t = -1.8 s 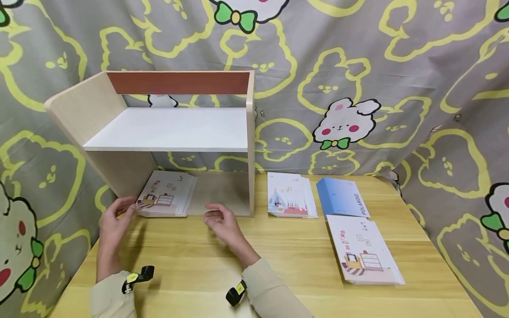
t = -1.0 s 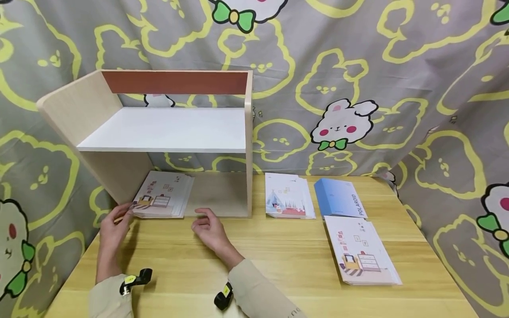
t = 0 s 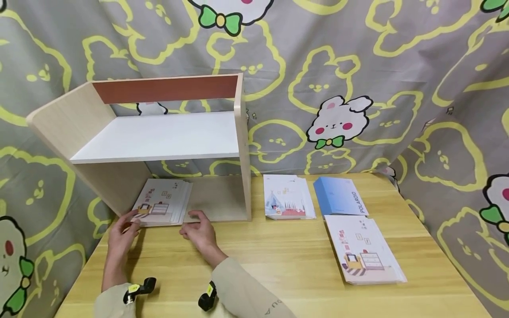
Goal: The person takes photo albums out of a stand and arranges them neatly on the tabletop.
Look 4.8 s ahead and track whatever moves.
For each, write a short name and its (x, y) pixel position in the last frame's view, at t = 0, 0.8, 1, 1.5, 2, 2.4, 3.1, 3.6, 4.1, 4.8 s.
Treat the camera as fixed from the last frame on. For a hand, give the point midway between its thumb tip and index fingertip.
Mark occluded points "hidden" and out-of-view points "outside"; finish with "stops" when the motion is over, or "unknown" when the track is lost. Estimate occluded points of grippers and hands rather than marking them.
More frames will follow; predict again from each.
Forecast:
white photo album with armchair illustration: (161, 201) (161, 202) (161, 203) (161, 205) (162, 207) (162, 209) (164, 211) (168, 212) (174, 209) (181, 207)
left hand: (134, 218) (134, 218) (133, 218) (135, 220) (137, 218) (138, 220) (142, 224) (147, 226) (155, 222) (161, 220)
right hand: (183, 221) (180, 221) (180, 220) (179, 221) (179, 222) (179, 224) (182, 227) (186, 227) (192, 225) (200, 222)

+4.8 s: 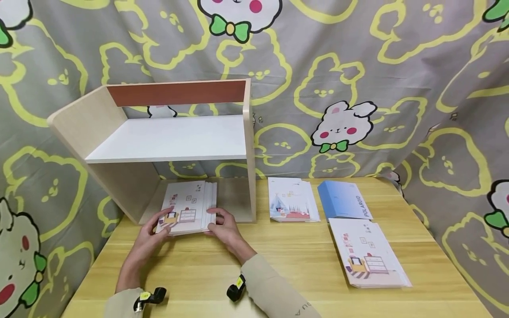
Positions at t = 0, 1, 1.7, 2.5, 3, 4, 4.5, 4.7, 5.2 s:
white photo album with armchair illustration: (188, 208) (193, 207) (197, 210) (203, 211) (206, 212) (211, 211) (211, 209) (211, 210) (221, 200)
left hand: (168, 219) (172, 220) (175, 224) (181, 227) (185, 231) (190, 232) (190, 232) (190, 232) (199, 223)
right hand: (206, 222) (215, 221) (220, 223) (228, 226) (233, 228) (241, 229) (243, 229) (244, 229) (255, 222)

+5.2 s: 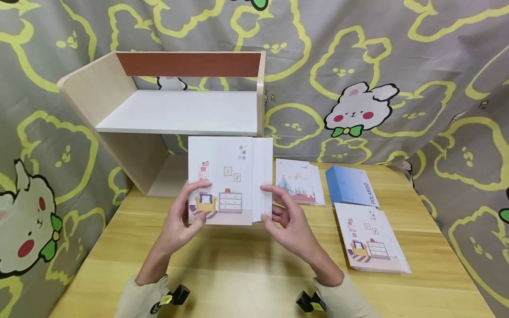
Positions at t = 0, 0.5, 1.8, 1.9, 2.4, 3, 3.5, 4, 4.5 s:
white photo album with armchair illustration: (230, 180) (246, 174) (281, 172) (285, 172) (289, 174) (299, 178) (302, 180) (301, 182) (303, 187)
left hand: (207, 201) (222, 194) (260, 191) (263, 191) (268, 192) (275, 194) (274, 192) (275, 193) (280, 196)
right hand: (263, 204) (279, 199) (316, 196) (318, 195) (324, 195) (334, 192) (337, 192) (335, 193) (335, 196)

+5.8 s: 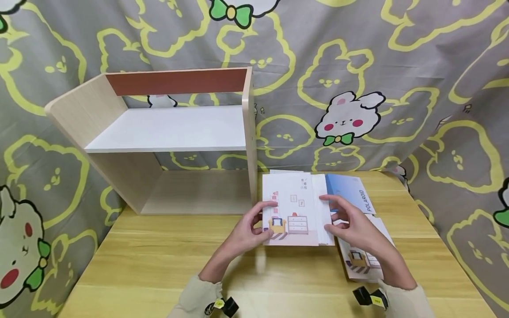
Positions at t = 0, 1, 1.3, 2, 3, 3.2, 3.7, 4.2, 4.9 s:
white photo album with armchair illustration: (297, 208) (300, 221) (298, 225) (300, 233) (300, 243) stops
left hand: (276, 220) (280, 230) (279, 233) (280, 239) (279, 249) (280, 249) (279, 247) (279, 245) (258, 228)
right hand: (324, 213) (324, 221) (323, 225) (324, 232) (323, 243) (323, 243) (322, 243) (320, 245) (317, 224)

